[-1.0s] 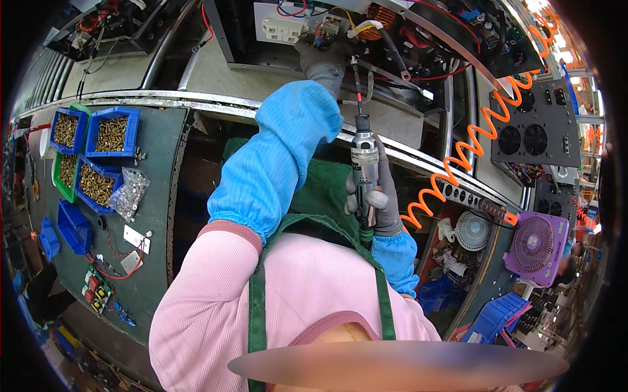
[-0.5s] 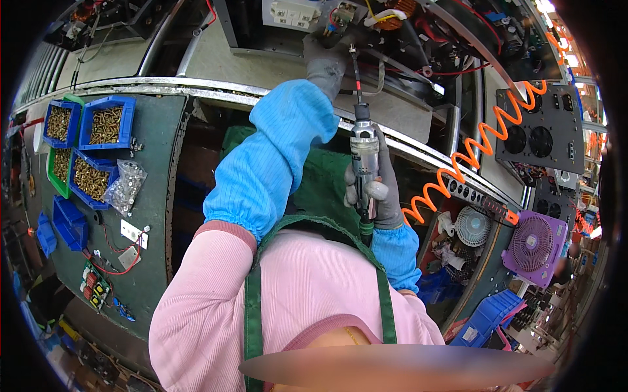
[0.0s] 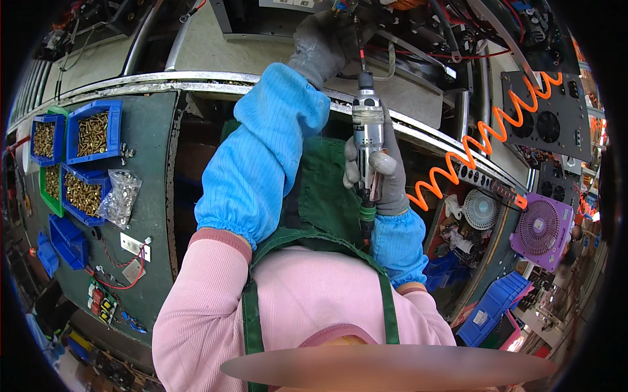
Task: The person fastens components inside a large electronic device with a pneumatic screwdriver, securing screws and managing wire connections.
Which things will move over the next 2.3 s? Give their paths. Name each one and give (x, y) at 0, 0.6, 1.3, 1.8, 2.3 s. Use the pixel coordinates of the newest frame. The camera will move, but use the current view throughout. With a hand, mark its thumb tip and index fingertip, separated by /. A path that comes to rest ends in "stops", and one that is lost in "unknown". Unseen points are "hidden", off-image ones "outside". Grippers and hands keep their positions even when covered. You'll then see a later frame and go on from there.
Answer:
silver pneumatic screwdriver: (368, 130) (368, 125) (361, 121) (331, 118) (331, 116)
left hand: (324, 14)/(345, 12) (354, 20)/(361, 13) (346, 16)/(358, 9) (335, 9)/(356, 10) (346, 10)/(365, 18)
right hand: (374, 156)/(375, 105) (379, 149)/(375, 101) (383, 132)/(352, 108) (347, 122)/(326, 101) (336, 116)/(336, 86)

